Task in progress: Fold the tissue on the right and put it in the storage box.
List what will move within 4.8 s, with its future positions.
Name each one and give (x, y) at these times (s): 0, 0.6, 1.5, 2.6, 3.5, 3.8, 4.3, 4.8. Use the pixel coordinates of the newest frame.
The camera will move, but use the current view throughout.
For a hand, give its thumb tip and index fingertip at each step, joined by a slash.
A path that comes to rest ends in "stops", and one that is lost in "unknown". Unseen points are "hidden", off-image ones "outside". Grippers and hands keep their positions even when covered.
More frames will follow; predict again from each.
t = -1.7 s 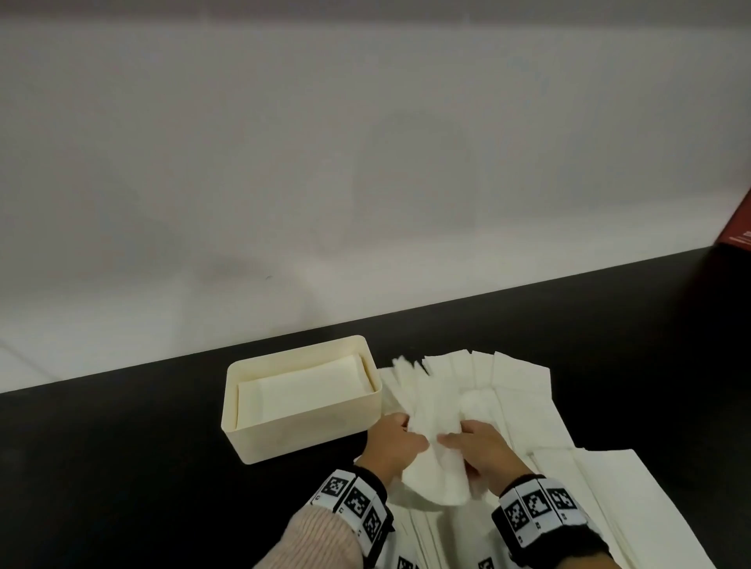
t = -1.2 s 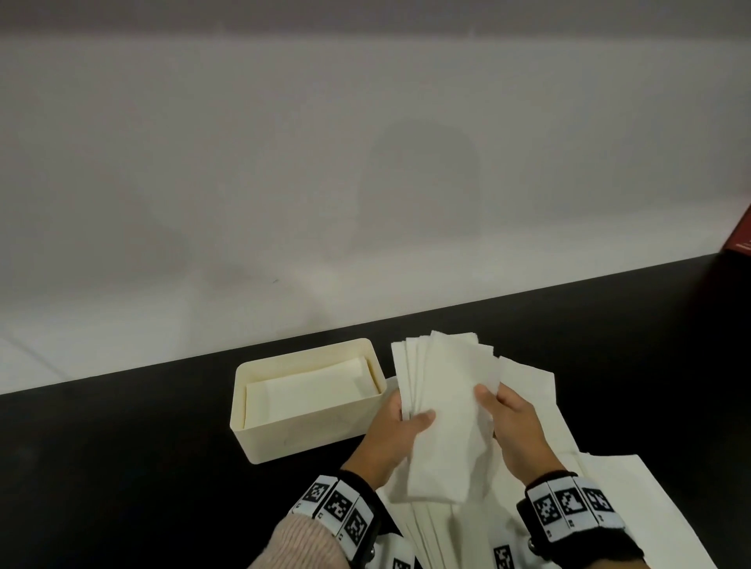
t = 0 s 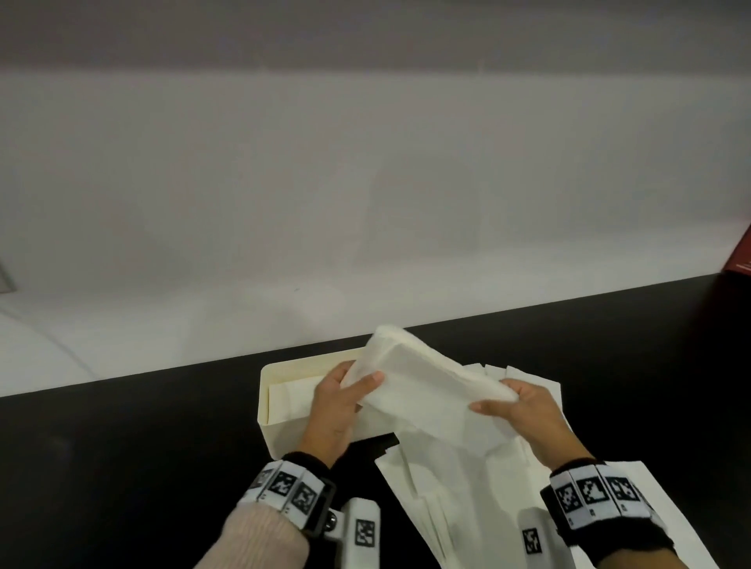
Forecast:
stack of white tissues: (437, 393) (328, 349) (331, 372) (337, 380) (331, 330) (329, 342) (337, 342) (340, 345)
left hand: (383, 378)/(377, 365) (299, 369)/(284, 352) (300, 376)/(301, 359) (316, 377)/(320, 354) (330, 329)/(324, 325) (336, 342)/(325, 332) (348, 342)/(323, 322) (341, 331)/(327, 317)
right hand: (469, 409)/(477, 399) (357, 342)/(369, 331) (363, 370)/(360, 356) (358, 387)/(345, 364) (350, 364)/(381, 309) (336, 360)/(337, 337) (324, 362)/(340, 325) (331, 373)/(340, 333)

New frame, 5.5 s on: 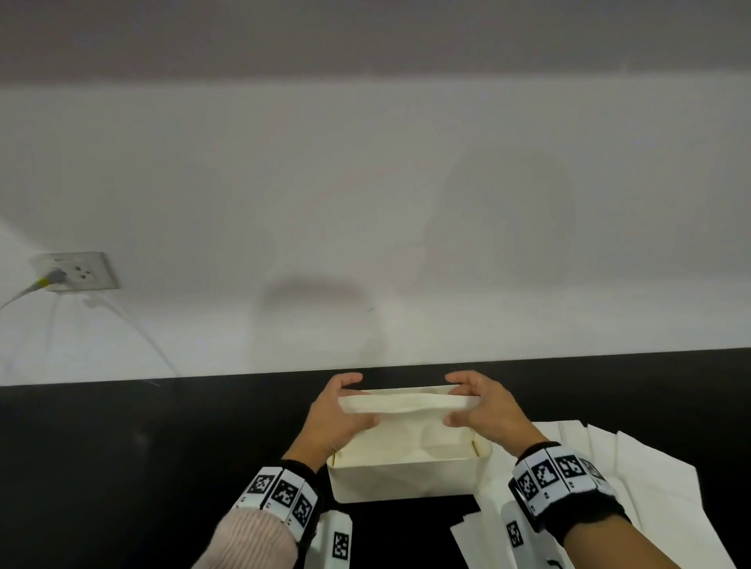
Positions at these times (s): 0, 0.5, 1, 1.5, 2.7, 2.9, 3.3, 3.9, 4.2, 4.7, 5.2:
stack of white tissues: (410, 417) (410, 418) (410, 422) (410, 418) (406, 433) (413, 446) stops
stack of white tissues: hidden hidden hidden hidden hidden (510, 479) (510, 479) (523, 481) (543, 440) (474, 431) (408, 381)
left hand: (378, 418)/(364, 374) (375, 421)/(374, 398) (367, 423)/(369, 411) (360, 419)/(360, 410) (348, 425)/(342, 425) (360, 414)/(358, 410) (506, 501)/(492, 484) (535, 555)/(502, 517) (542, 460)/(511, 453) (464, 383)/(457, 374) (358, 385)/(350, 365)
right hand: (443, 423)/(443, 382) (451, 421)/(442, 399) (452, 421)/(447, 404) (455, 414)/(454, 396) (450, 424)/(450, 412) (464, 404)/(463, 392) (540, 478)/(554, 467) (532, 473)/(542, 477) (553, 410)/(553, 407) (461, 417)/(462, 376) (461, 387)/(467, 383)

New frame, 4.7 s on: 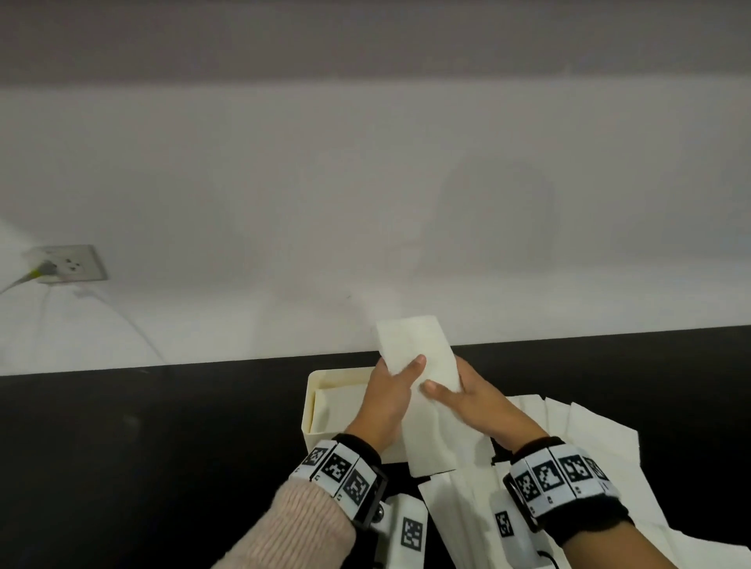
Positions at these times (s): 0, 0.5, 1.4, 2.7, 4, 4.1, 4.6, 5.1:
stack of white tissues: (432, 397) (376, 356) (377, 392) (376, 407) stops
stack of white tissues: (706, 554) (706, 554) (706, 554) (706, 554) (706, 554) (706, 554) outside outside
left hand: (422, 354)/(419, 348) (329, 359)/(323, 342) (343, 386)/(310, 355) (329, 402)/(328, 412) outside outside outside (705, 555)/(691, 520)
right hand: (417, 381)/(422, 349) (423, 360)/(429, 356) (412, 390)/(416, 365) (415, 387)/(413, 384) outside outside outside (719, 534)/(699, 547)

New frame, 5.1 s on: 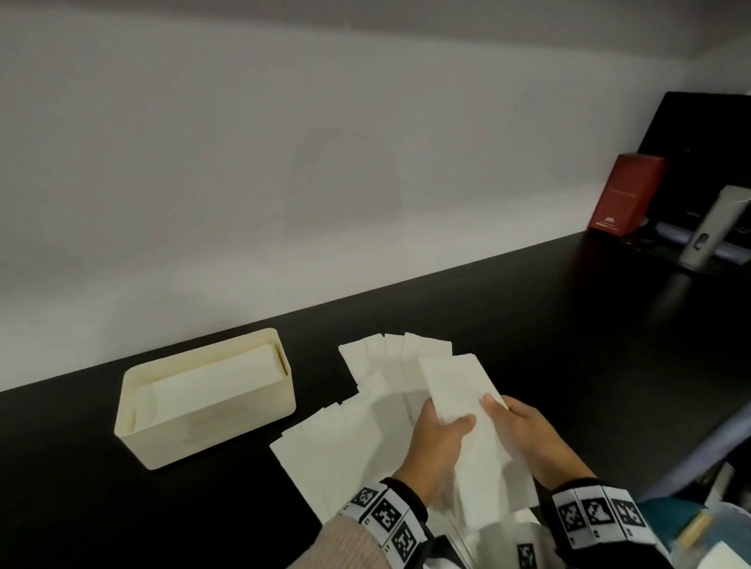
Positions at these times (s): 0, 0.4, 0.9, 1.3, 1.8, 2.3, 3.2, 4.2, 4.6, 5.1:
stack of white tissues: (475, 436) (342, 404) (246, 408) (180, 367) (188, 366) (188, 355) (170, 330) (196, 365) (193, 356) (201, 363)
left hand: (472, 414)/(464, 393) (342, 375)/(339, 364) (195, 425)/(186, 406) (134, 391)/(139, 380) (143, 373)/(134, 363) (141, 361)/(134, 357) (182, 333)/(178, 323) (157, 378)/(148, 353) (161, 356)/(150, 339) (168, 375)/(167, 361)
right hand: (480, 396)/(473, 410) (348, 421)/(347, 396) (315, 387)/(335, 390) (259, 340)/(251, 334) (253, 342)/(246, 333) (259, 337)/(251, 324) (203, 312)/(194, 282) (257, 357)/(258, 339) (258, 349)/(261, 335) (260, 350)/(264, 341)

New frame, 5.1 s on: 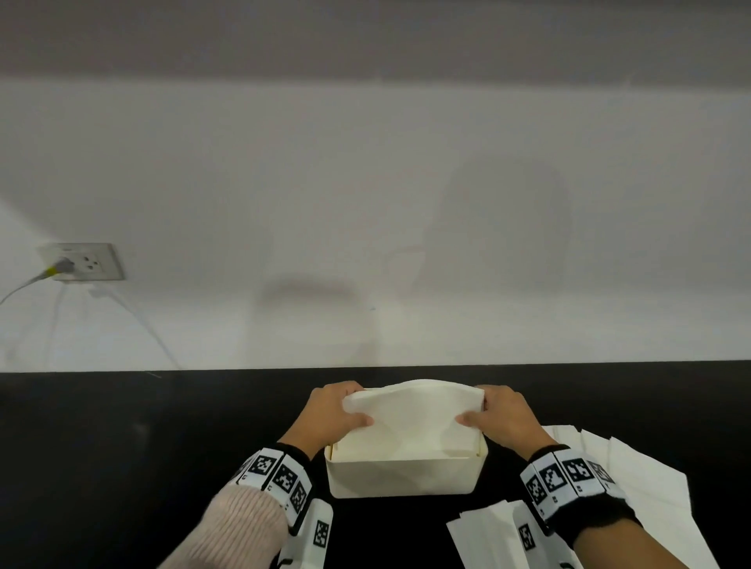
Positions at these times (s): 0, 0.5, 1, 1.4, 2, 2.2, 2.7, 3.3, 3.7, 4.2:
stack of white tissues: (413, 417) (406, 411) (404, 431) (406, 433) (406, 440) stops
stack of white tissues: (486, 537) (486, 537) (486, 537) (486, 537) (486, 537) (486, 537) (486, 537) outside outside outside
left hand: (373, 413)/(371, 397) (356, 384)/(352, 356) (355, 402)/(350, 403) (362, 422)/(352, 413) (401, 416)/(390, 404) (494, 457)/(491, 442) outside/(527, 560) outside/(500, 558) outside/(511, 564) outside/(508, 553)
right hand: (458, 415)/(460, 404) (456, 391)/(458, 354) (449, 410)/(447, 404) (462, 415)/(456, 417) (558, 410)/(553, 400) (620, 505)/(621, 490) outside outside outside outside

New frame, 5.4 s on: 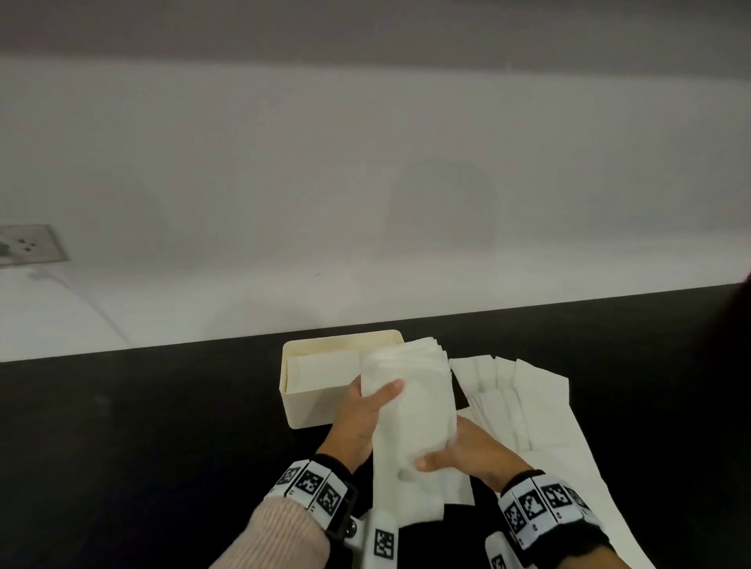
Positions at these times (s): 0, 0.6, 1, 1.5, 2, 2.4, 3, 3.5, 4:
stack of white tissues: (411, 428) (348, 315) (344, 343) (343, 344) (342, 337) (346, 335) (347, 346) (347, 344) (347, 330)
left hand: (404, 383)/(399, 371) (310, 335)/(297, 317) (317, 345)/(291, 315) (318, 348)/(303, 322) (316, 346)/(310, 331) (323, 349)/(315, 341) (320, 354)/(315, 337) (321, 351)/(317, 338) (316, 343)/(311, 324)
right hand: (409, 465)/(406, 421) (396, 297)/(399, 293) (380, 347)/(384, 315) (377, 343)/(378, 317) (375, 336)/(379, 309) (379, 343)/(379, 328) (383, 350)/(381, 328) (382, 356)/(383, 334) (381, 331)/(383, 317)

